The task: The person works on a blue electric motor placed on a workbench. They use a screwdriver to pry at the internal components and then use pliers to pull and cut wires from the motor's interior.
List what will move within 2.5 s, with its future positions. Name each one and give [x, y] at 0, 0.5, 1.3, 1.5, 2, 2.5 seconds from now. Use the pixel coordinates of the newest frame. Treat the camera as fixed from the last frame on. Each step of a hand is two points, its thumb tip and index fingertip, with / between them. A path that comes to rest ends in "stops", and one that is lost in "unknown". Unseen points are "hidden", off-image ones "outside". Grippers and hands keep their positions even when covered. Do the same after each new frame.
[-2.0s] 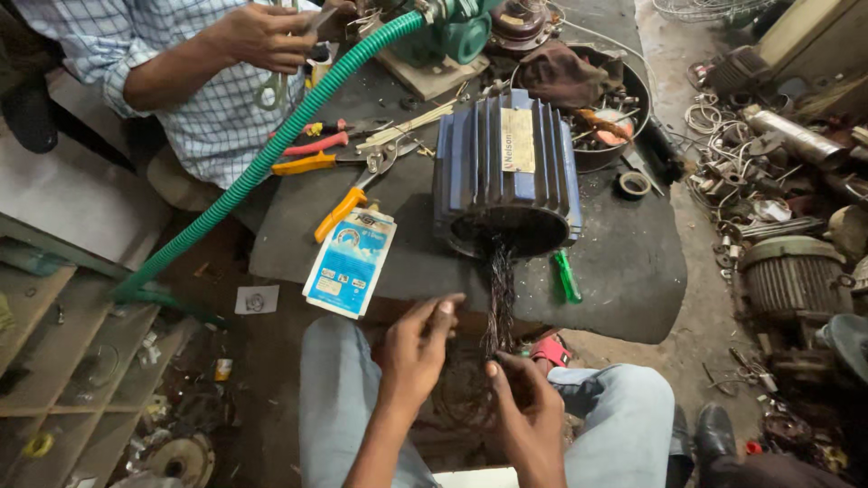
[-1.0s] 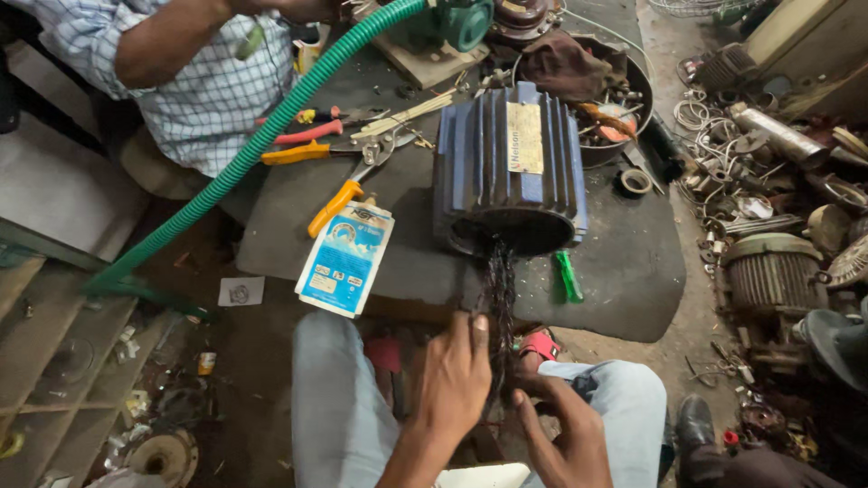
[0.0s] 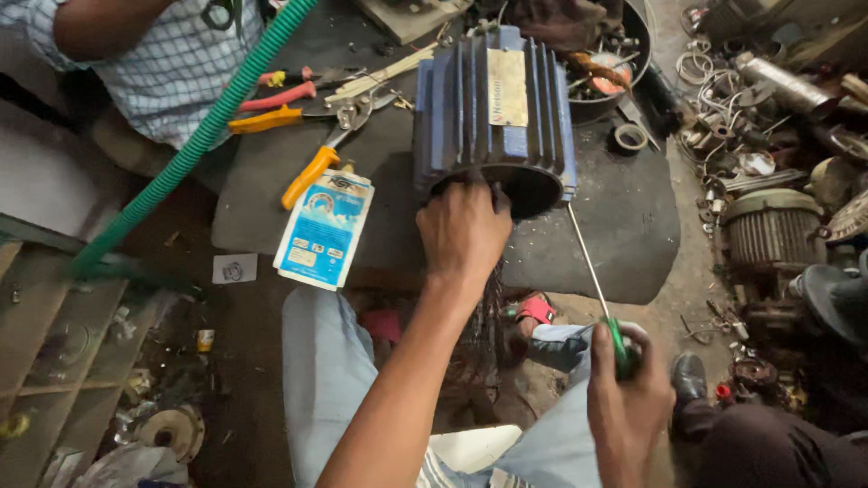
green-handled screwdriver: [608, 314] [558, 264] [627, 325] [615, 252] [640, 198] [640, 198]
red-handled pliers: [298, 85] [298, 85] [298, 85] [298, 85] [322, 81] [356, 75]
left hand: [500, 189]/[480, 197] [485, 187]/[474, 184] [442, 222]/[439, 220] [310, 128]/[310, 116] [305, 72]/[325, 26] [352, 109]/[353, 41]
right hand: [599, 327]/[614, 324] [550, 268]/[556, 272] [643, 335]/[646, 336] [622, 279]/[635, 269] [577, 272]/[609, 242] [512, 309]/[544, 271]

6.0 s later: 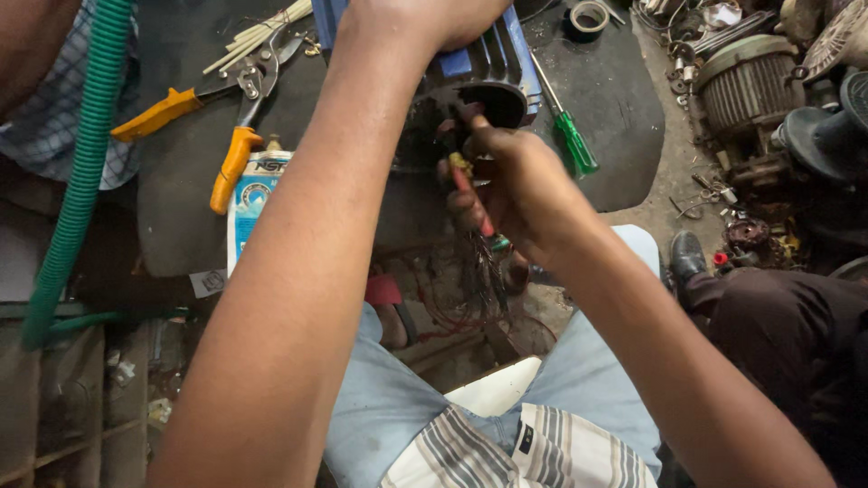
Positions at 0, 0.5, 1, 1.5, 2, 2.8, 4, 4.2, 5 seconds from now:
blue electric motor: hidden hidden [399, 62] [399, 62] [399, 62] [399, 62] [369, 55] [346, 63] [349, 69]
red-handled pliers: [461, 156] [437, 139] [483, 235] [486, 273] [538, 287] [509, 163] [508, 176] stops
right hand: [474, 123]/[459, 141] [437, 167]/[472, 173] [485, 275]/[514, 274] [497, 319]/[503, 291] [542, 322]/[538, 306] [506, 205]/[528, 172] outside outside [522, 8]/[531, 28]

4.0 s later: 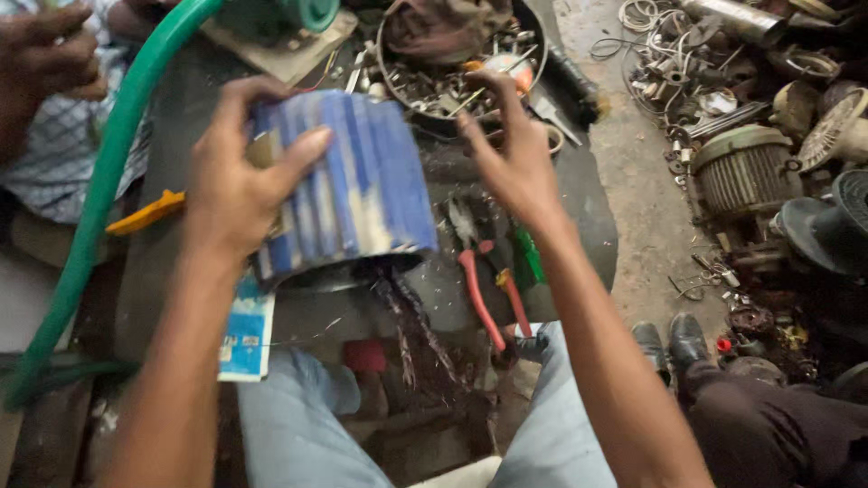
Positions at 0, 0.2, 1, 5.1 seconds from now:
blue electric motor: [339, 187] [319, 193] [324, 194] hidden
small yellow screwdriver: hidden hidden [497, 115] [435, 215]
left hand: [320, 146]/[281, 102] [253, 157]/[242, 112] [256, 148]/[255, 109] unknown
right hand: [467, 122]/[484, 82] [494, 114]/[502, 97] [484, 140]/[498, 152] [401, 221]/[428, 212]

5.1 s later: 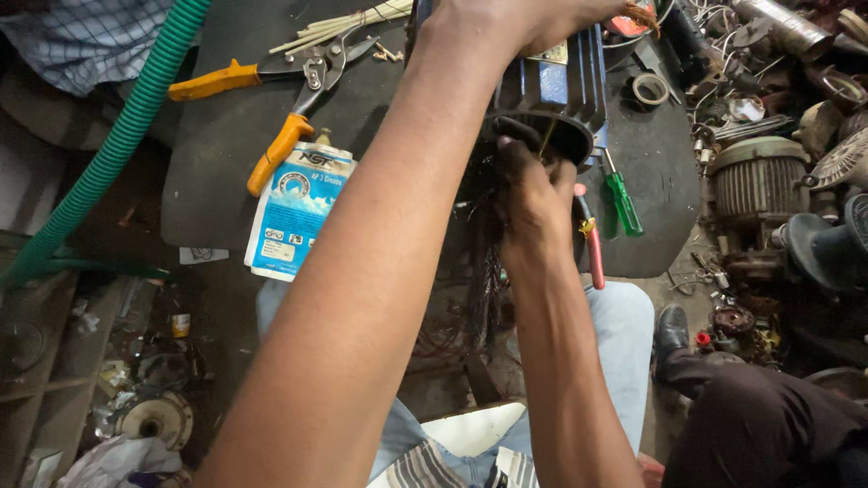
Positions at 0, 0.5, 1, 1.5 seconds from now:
small yellow screwdriver: [545, 146] [557, 189] [625, 207] hidden
right hand: [510, 144]/[531, 143] [520, 180]/[510, 158] [603, 213]/[632, 180] [607, 177]/[622, 137]

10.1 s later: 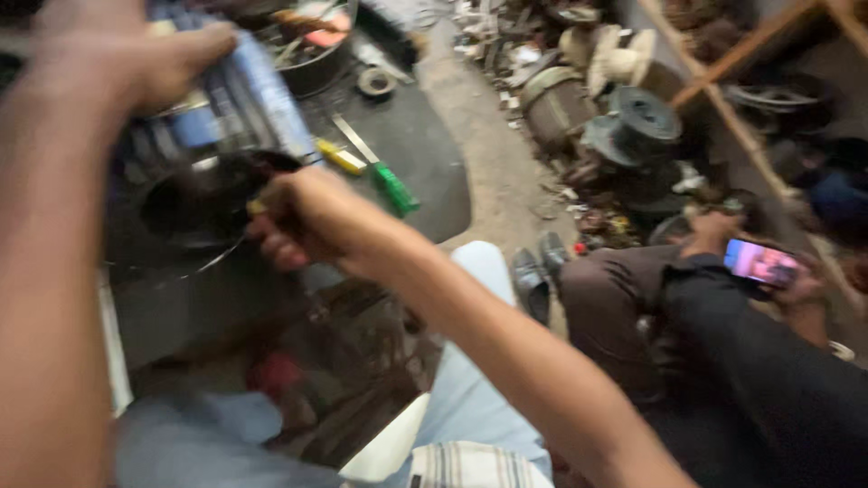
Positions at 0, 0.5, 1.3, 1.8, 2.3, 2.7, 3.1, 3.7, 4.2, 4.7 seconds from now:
blue electric motor: [203, 129] [187, 141] [241, 145] [238, 143] [218, 137] [181, 138] [171, 145] [173, 150] [172, 162] [212, 162]
red-handled pliers: [269, 183] [266, 196] [287, 222] [293, 225] [311, 240] [328, 180] [119, 65] [118, 86] [154, 108] hidden
left hand: [223, 44]/[161, 15] [214, 51]/[156, 9] [249, 67]/[205, 28] [253, 63]/[196, 29] [170, 20]/[138, 16] [267, 235]/[242, 198] [279, 194]/[279, 193] [251, 184]/[253, 208] [260, 192]/[258, 205] [241, 200]/[225, 207]
right hand: [263, 207]/[260, 210] [268, 217]/[254, 211] [325, 258]/[323, 236] [335, 262]/[328, 241] [338, 281]/[346, 259] [366, 234]/[344, 198] [151, 95]/[119, 28] [168, 112]/[110, 44] [171, 119]/[147, 97] [216, 91]/[243, 101]

